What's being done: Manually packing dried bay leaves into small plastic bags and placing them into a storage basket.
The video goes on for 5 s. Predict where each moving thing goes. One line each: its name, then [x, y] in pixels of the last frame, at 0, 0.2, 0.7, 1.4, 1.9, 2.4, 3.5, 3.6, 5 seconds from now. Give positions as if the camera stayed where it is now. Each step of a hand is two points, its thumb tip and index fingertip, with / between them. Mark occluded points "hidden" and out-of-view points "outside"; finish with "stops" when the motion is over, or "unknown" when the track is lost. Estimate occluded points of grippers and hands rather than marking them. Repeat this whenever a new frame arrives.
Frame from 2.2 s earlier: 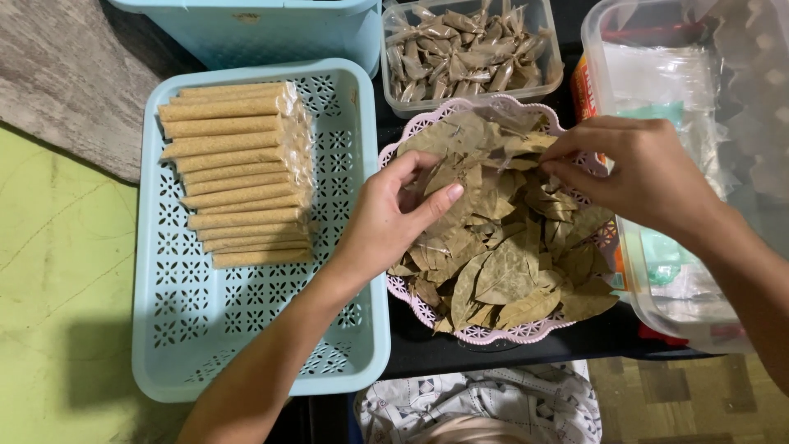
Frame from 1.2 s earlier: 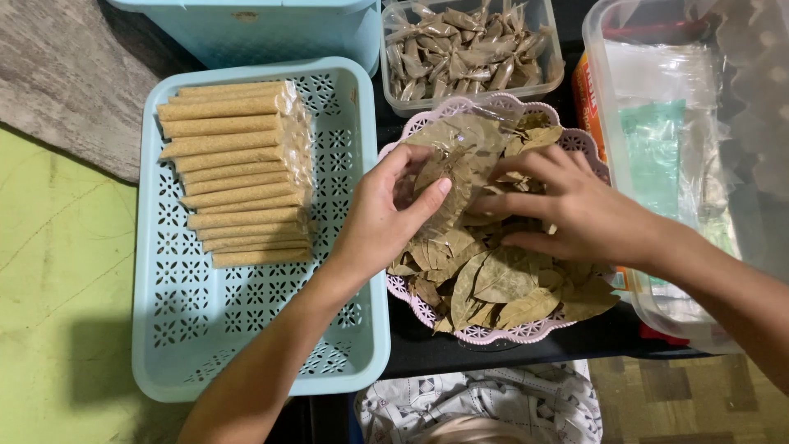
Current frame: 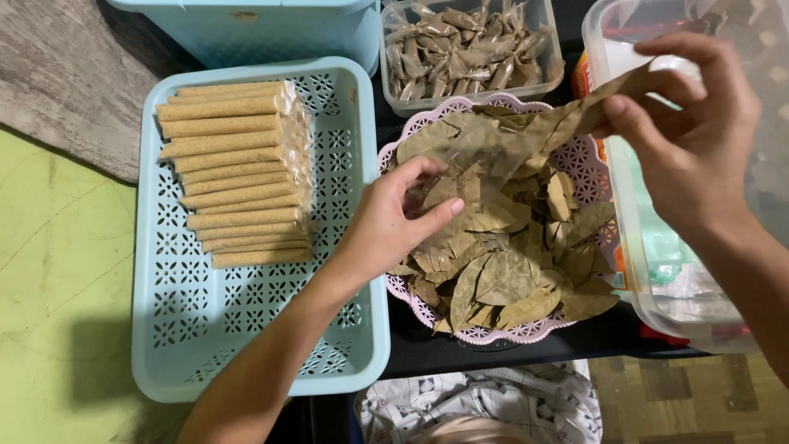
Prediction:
clear plastic bag of bay leaves: [462, 197] [475, 200] [480, 213] [482, 213] [482, 213] [484, 210] [484, 215] [485, 215] [476, 208]
long dried bay leaf: [589, 111] [604, 99] [568, 139] [543, 154] [540, 158] [541, 151] [496, 202] hidden hidden
left hand: [458, 210]/[455, 182] [465, 223]/[463, 190] [470, 227]/[473, 194] [468, 225]/[473, 193] [469, 223]/[468, 181] [469, 227]/[470, 187] [466, 224]/[481, 188] [469, 227]/[481, 191] [459, 197]/[461, 185]
right hand: [613, 101]/[643, 54] [644, 76]/[697, 34] [579, 128]/[612, 81] [570, 142]/[595, 108] [566, 143]/[602, 112] [580, 131]/[613, 107] [542, 179]/[544, 167] [534, 189]/[531, 173] [522, 199]/[508, 188]

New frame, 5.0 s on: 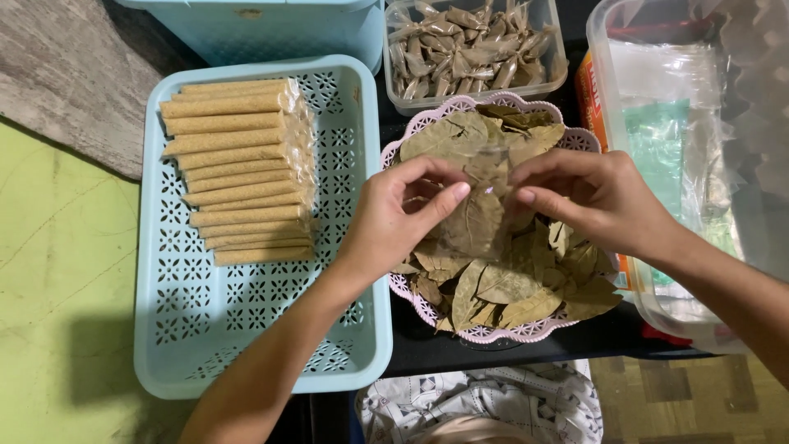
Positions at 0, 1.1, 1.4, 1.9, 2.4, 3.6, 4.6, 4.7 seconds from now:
clear plastic bag of bay leaves: [478, 207] [317, 111] [326, 116] [333, 102] [329, 91] stops
left hand: [461, 195]/[463, 184] [289, 103]/[292, 92] [305, 110]/[307, 99] [316, 105]/[314, 96] [324, 117]/[299, 80] [481, 228]/[495, 215] [474, 234]/[489, 220] [474, 233]/[491, 219]
right hand: [525, 198]/[511, 187] [529, 186]/[511, 177] [526, 187]/[509, 180] [527, 188]/[507, 179] [528, 186]/[510, 179] [561, 167]/[550, 158] [639, 73]/[658, 60] [642, 63]/[647, 65]

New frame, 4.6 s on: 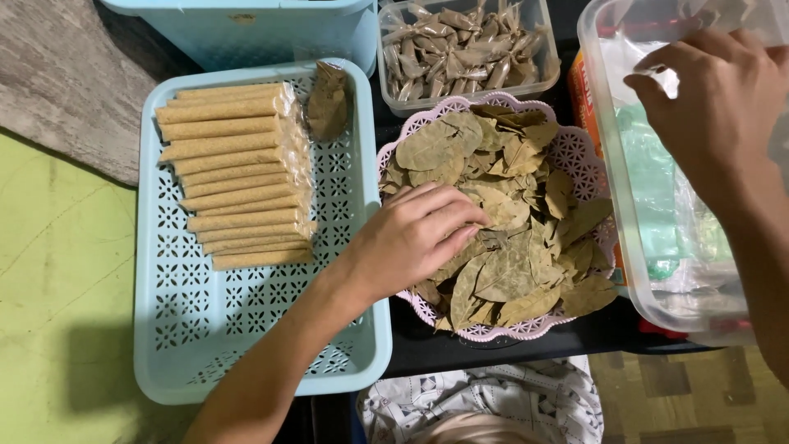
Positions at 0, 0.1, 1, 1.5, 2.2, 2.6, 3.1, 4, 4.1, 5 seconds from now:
small clear plastic bag: [653, 80] [650, 84] [511, 191] [509, 168] [480, 230] [465, 248] [461, 245] [453, 230] [454, 229] [456, 222]
left hand: [471, 233]/[486, 219] [471, 232]/[487, 218] [470, 230]/[464, 223] [471, 225]/[461, 204] [475, 232]/[469, 211] [470, 237]/[467, 223] [468, 235]/[469, 225] [461, 229]/[454, 215] [461, 229]/[452, 216] [456, 225]/[449, 211]
right hand: [631, 71]/[649, 58] [633, 62]/[638, 64] [542, 183]/[525, 159] [564, 142]/[553, 144] [519, 200]/[510, 174] [508, 225]/[500, 197] [506, 229]/[500, 217] [502, 236]/[486, 215] [504, 231]/[484, 203] [527, 181]/[512, 167]

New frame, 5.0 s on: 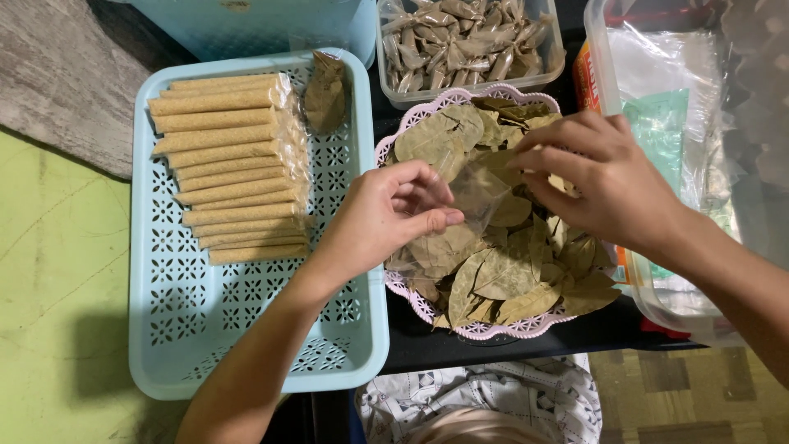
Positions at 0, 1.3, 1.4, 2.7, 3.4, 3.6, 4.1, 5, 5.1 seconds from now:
olive dried bay leaf: [508, 166] [559, 138] [551, 144] [448, 233] [448, 236] [449, 237] [449, 239] stops
broad mottled bay leaf: [505, 269] [505, 269] [505, 269] [505, 269] [509, 272] [513, 265] [536, 172] [554, 120] [530, 142]
left hand: [454, 222]/[447, 208] [460, 227]/[454, 213] [460, 228]/[455, 213] [455, 207]/[455, 189] [456, 208]/[455, 193] [457, 210]/[456, 192] [459, 209]/[458, 194] [461, 219]/[463, 200] [460, 218]/[462, 201]
right hand: [528, 177]/[513, 162] [592, 129]/[619, 86] [584, 135]/[607, 93] [514, 230]/[502, 218] [524, 297]/[488, 259] [521, 275]/[506, 252] [560, 163]/[563, 125] [597, 106]/[629, 78] [579, 119]/[603, 103]

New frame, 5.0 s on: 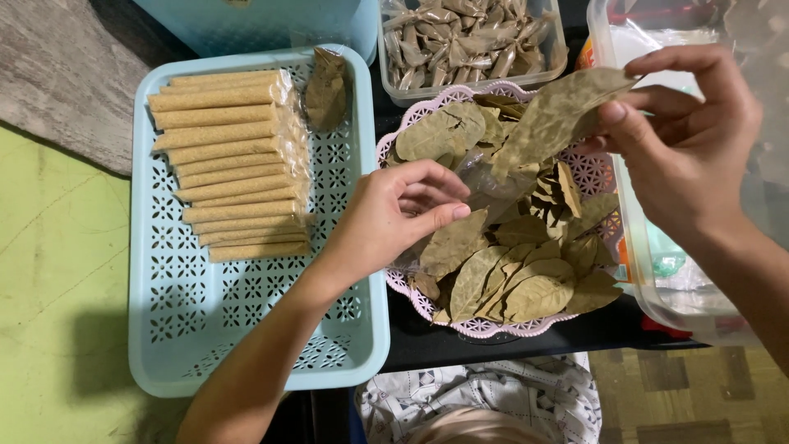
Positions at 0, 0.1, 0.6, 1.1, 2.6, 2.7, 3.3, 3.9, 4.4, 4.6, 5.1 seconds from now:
broad mottled bay leaf: [558, 117] [534, 139] [486, 188] [474, 211] [452, 231] [452, 231] [452, 231] hidden hidden hidden hidden
tan dried bay leaf: hidden hidden hidden hidden [521, 152] [524, 146] [547, 134] [513, 162] [479, 195] [475, 198] hidden
right hand: [602, 103]/[634, 75] [583, 117]/[607, 101] [537, 170]/[537, 155] [525, 184]/[518, 178] [538, 168]/[523, 154] [540, 155]/[529, 148] [585, 115]/[609, 99] [556, 152]/[574, 147] [519, 199]/[503, 182] [514, 209]/[501, 181] [531, 206]/[499, 158]

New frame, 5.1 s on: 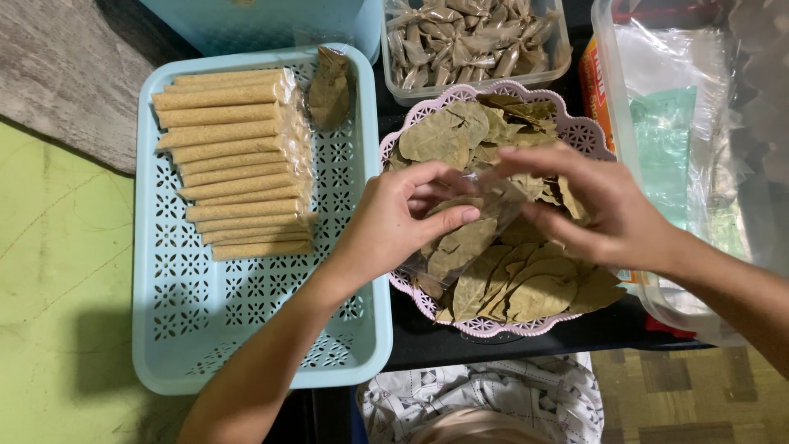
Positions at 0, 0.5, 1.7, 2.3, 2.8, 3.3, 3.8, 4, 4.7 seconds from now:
brownish dried bay leaf: hidden [517, 155] [564, 132] [521, 168] [519, 174] [484, 201] [475, 212] hidden hidden
left hand: [472, 220]/[473, 196] [468, 214]/[468, 194] [471, 219]/[473, 200] [474, 223]/[475, 199] [475, 226]/[476, 198] [481, 232]/[485, 204] [485, 232]/[487, 206] [479, 231]/[484, 199] [479, 224]/[481, 190]
right hand: [533, 206]/[502, 158] [537, 173]/[512, 158] [588, 127]/[622, 98] [553, 155]/[560, 131] [550, 159]/[557, 133] [527, 191]/[524, 177] [516, 201]/[509, 190] [524, 211]/[481, 195] [559, 147]/[529, 138]

